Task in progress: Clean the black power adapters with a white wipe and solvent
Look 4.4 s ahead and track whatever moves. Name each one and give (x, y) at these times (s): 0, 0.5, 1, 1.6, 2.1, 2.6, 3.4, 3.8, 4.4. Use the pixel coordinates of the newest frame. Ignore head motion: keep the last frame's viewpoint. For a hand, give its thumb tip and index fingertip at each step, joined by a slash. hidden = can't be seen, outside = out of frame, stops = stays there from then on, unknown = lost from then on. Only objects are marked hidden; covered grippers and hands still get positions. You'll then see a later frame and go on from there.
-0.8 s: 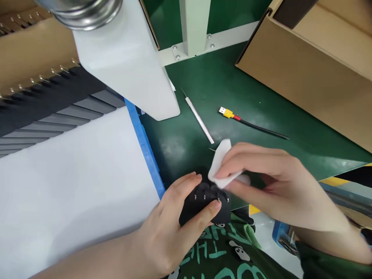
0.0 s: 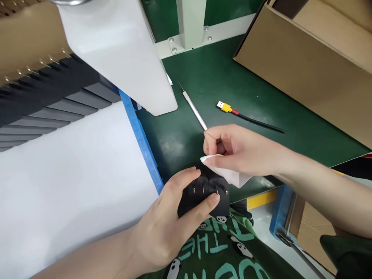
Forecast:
pair of black power adapters: (205, 197) (205, 198) (208, 195) outside outside (209, 201) outside (155, 267) (153, 265)
white wipe: (228, 171) (215, 172) (228, 193) (241, 228) (244, 232) (259, 160) (164, 38) (222, 241) (195, 224)
left hand: (201, 204)/(196, 173) (201, 205)/(202, 178) (209, 204)/(202, 180) unknown
right hand: (206, 161)/(224, 159) (201, 169)/(219, 166) (222, 207)/(218, 171) (236, 263)/(238, 268) outside (284, 196)/(275, 165) unknown

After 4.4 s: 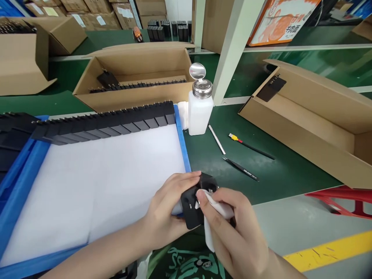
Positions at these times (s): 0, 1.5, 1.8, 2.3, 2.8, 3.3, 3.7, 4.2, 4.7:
pair of black power adapters: (199, 201) (201, 208) (199, 206) (202, 204) (199, 206) (197, 215) (198, 228) (202, 255) (201, 255)
white wipe: (213, 213) hidden (225, 223) (225, 220) (212, 95) (212, 98) (208, 201) (211, 213) (216, 202)
left hand: (202, 206)/(201, 178) (208, 232)/(206, 184) (208, 233)/(203, 182) (213, 228)/(210, 185) (207, 229)/(207, 186) (209, 239)/(207, 192) (210, 261)/(209, 205) outside/(209, 242) outside/(220, 239)

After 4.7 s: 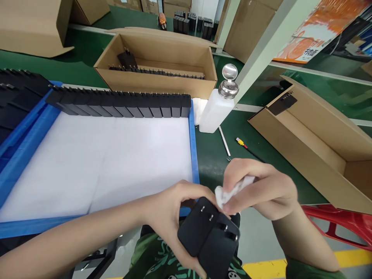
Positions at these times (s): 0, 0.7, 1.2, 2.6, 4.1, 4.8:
pair of black power adapters: (209, 236) (209, 202) (207, 197) (209, 201) (202, 201) (204, 208)
white wipe: (231, 192) (262, 183) hidden (260, 200) (257, 177) (232, 186)
left hand: outside/(227, 225) (214, 225)/(221, 182) (217, 215)/(218, 178) (215, 226)/(222, 181) (211, 225)/(217, 182) (214, 230)/(217, 193)
right hand: (242, 192)/(229, 218) (281, 171)/(279, 169) unknown

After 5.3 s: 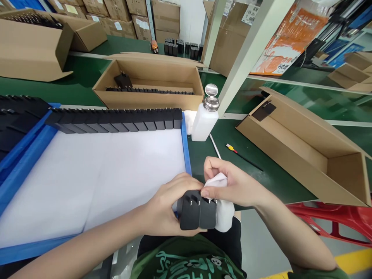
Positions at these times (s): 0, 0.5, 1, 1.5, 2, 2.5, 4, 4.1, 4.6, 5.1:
pair of black power adapters: (197, 211) (193, 200) (190, 195) (193, 198) (193, 194) (194, 193) (193, 210) (192, 210) (195, 216) (195, 214)
white wipe: (221, 201) (220, 221) (241, 210) (226, 208) (221, 195) (215, 181) (208, 178) stops
left hand: (207, 233)/(209, 195) (202, 217)/(204, 180) (201, 216)/(201, 178) (202, 223)/(203, 179) (202, 217)/(201, 175) (203, 215)/(201, 174) (200, 233)/(197, 186) (201, 236)/(198, 186) (201, 232)/(203, 191) (202, 233)/(203, 188)
right hand: (202, 203)/(216, 181) (214, 200)/(225, 201) (240, 180)/(245, 182) (227, 188)/(233, 186) (217, 182)/(223, 182) (211, 185)/(209, 180) (205, 227)/(197, 219) (202, 225)/(195, 217) (187, 239)/(191, 206) (189, 232)/(189, 204)

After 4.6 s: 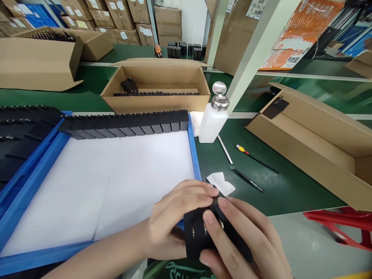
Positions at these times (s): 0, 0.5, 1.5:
pair of black power adapters: (209, 229) (209, 226) (208, 210)
left hand: (218, 249)/(218, 201) (219, 249)/(218, 197) (220, 252)/(214, 184)
right hand: (201, 254)/(204, 216) (204, 247)/(201, 213) (220, 232)/(252, 192)

